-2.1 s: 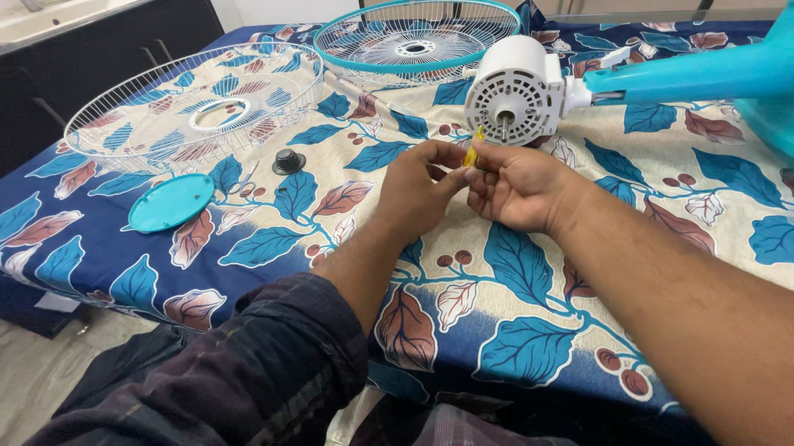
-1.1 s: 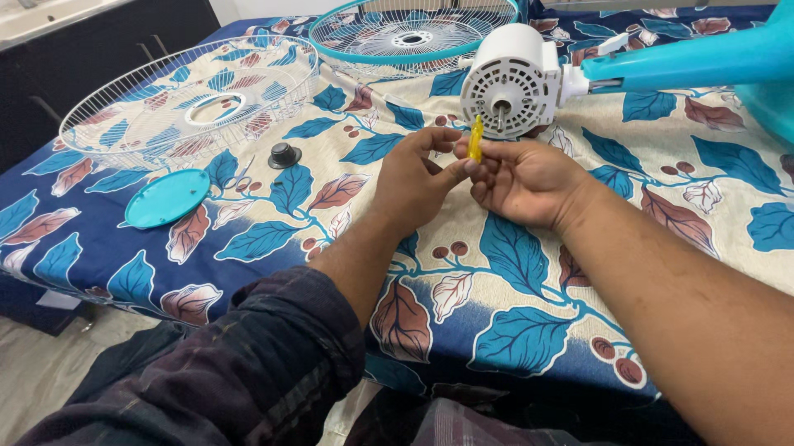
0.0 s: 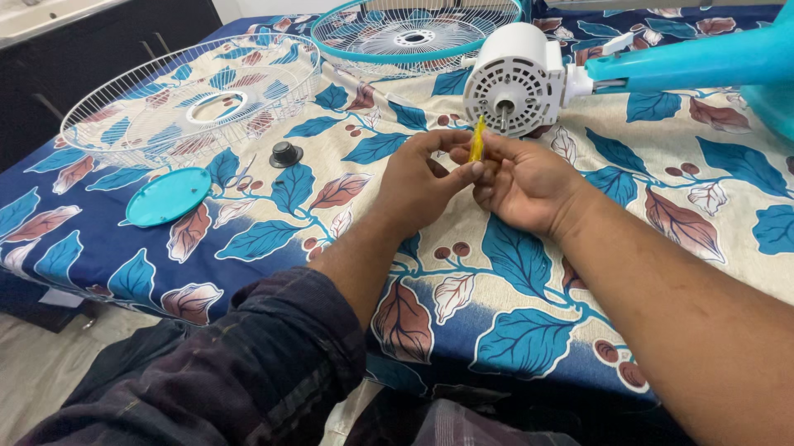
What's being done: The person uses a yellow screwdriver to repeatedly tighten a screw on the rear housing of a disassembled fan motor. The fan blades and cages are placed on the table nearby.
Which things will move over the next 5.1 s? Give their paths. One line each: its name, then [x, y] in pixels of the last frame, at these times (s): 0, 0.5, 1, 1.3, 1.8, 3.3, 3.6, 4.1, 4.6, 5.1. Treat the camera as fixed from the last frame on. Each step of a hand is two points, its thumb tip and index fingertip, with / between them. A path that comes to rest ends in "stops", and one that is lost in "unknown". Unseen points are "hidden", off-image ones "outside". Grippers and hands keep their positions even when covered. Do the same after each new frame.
yellow screwdriver: [478, 139] [481, 136] [481, 138] [480, 135] [479, 138] [481, 136] [481, 135] [483, 133] [574, 108] [598, 143]
left hand: [481, 172]/[469, 140] [481, 168]/[466, 137] [478, 164]/[463, 130] [477, 161]/[460, 126] [479, 170]/[467, 129] [477, 165]/[471, 141] [478, 165]/[470, 141] [481, 167]/[466, 129] [474, 176]/[466, 166] [490, 108]/[484, 122]
right hand: [494, 137]/[473, 148] [482, 131]/[466, 144] [493, 124]/[469, 142] [489, 129]/[476, 140] [489, 142]/[469, 139] [494, 141]/[476, 143] [492, 141]/[471, 143] [485, 132]/[475, 142] [553, 142]/[582, 144] [585, 163]/[609, 155]

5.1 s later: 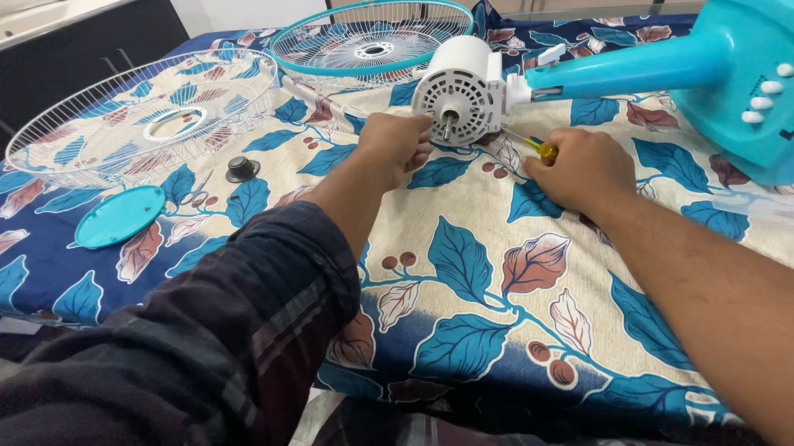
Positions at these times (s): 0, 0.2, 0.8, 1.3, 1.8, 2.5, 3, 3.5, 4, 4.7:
left hand: [432, 115]/[429, 130] [434, 113]/[429, 131] [432, 105]/[436, 121] [434, 101]/[439, 117] [432, 102]/[436, 118] [423, 99]/[438, 118] [433, 102]/[428, 115] [421, 100]/[427, 125] stops

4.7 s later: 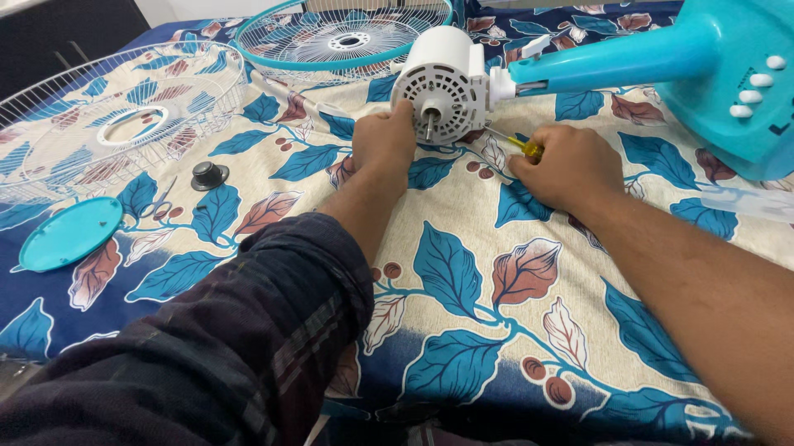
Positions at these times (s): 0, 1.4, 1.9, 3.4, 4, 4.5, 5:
yellow screwdriver: [524, 146] [317, 252] [240, 232] [322, 280] [462, 155] [451, 151] [444, 159]
left hand: [406, 104]/[409, 126] [175, 216]/[169, 209] [154, 215]/[138, 198] [328, 184]/[323, 224] [404, 134]/[401, 153] [443, 170]/[418, 147] [441, 196]/[432, 163]
right hand: [511, 164]/[533, 157] [304, 257]/[335, 246] [231, 242]/[246, 226] [313, 299]/[303, 248] [464, 135]/[439, 144] [451, 132]/[439, 144] [449, 131]/[431, 144]

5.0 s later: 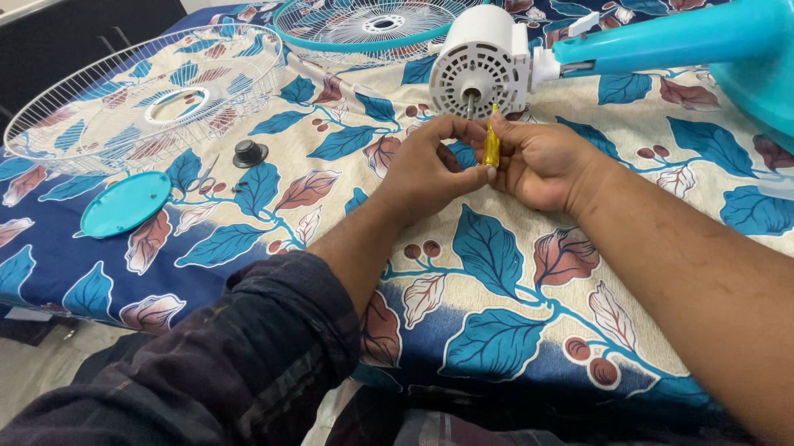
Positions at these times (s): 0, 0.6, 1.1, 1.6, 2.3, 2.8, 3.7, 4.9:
yellow screwdriver: [491, 140] [490, 140] [510, 138] [532, 107] [526, 97] [529, 97] [529, 85] [502, 135]
left hand: [488, 177]/[480, 144] [487, 177]/[480, 147] [485, 158]/[463, 125] [485, 158]/[464, 135] [485, 154]/[466, 135] [483, 151]/[464, 133] [481, 152]/[465, 132] [486, 167]/[457, 126]
right hand: [496, 113]/[477, 126] [497, 114]/[478, 130] [510, 114]/[491, 125] [531, 121]/[532, 101] [532, 115]/[529, 95] [536, 109]/[531, 93] [557, 87]/[538, 78] [507, 111]/[487, 123]

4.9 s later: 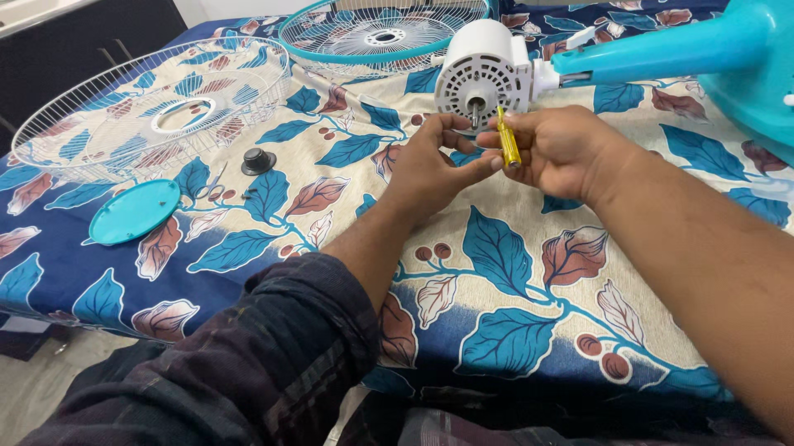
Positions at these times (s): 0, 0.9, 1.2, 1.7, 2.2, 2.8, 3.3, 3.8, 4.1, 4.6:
yellow screwdriver: [506, 138] [497, 146] [498, 148] [498, 142] [489, 141] [488, 141] [485, 138] [494, 136] stops
left hand: [493, 167]/[463, 129] [495, 171]/[461, 121] [507, 185]/[464, 117] [506, 184]/[458, 124] [500, 184]/[453, 125] [500, 179]/[450, 123] [502, 177]/[449, 122] [502, 173]/[453, 115] stops
right hand: [512, 115]/[492, 126] [502, 122]/[488, 135] [496, 116]/[489, 133] [511, 120]/[486, 141] [505, 133]/[487, 140] [489, 117]/[478, 137] [500, 137]/[479, 149] [503, 129]/[480, 142] [484, 113]/[476, 139] [512, 124]/[487, 145]

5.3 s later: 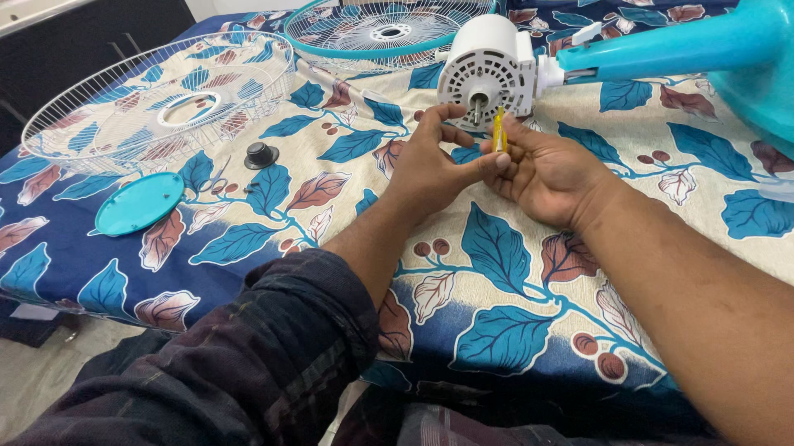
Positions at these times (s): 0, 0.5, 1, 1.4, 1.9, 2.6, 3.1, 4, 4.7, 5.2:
yellow screwdriver: [499, 131] [497, 130] [516, 132] [547, 108] [539, 90] [534, 86] [531, 81] [553, 84] [503, 138] [506, 140]
left hand: [503, 165]/[458, 112] [497, 164]/[455, 109] [482, 131]/[460, 112] [492, 142]/[472, 123] [493, 144]/[477, 128] [496, 146]/[479, 132] [496, 144]/[481, 132] [496, 140]/[479, 128] [510, 173]/[479, 103] [511, 175]/[481, 107]
right hand: [510, 112]/[491, 134] [512, 127]/[487, 137] [521, 135]/[506, 112] [545, 113]/[544, 100] [551, 93]/[545, 78] [541, 87]/[562, 89] [538, 77]/[562, 62] [536, 70]/[539, 91] [506, 117]/[482, 124] [510, 117]/[489, 124]

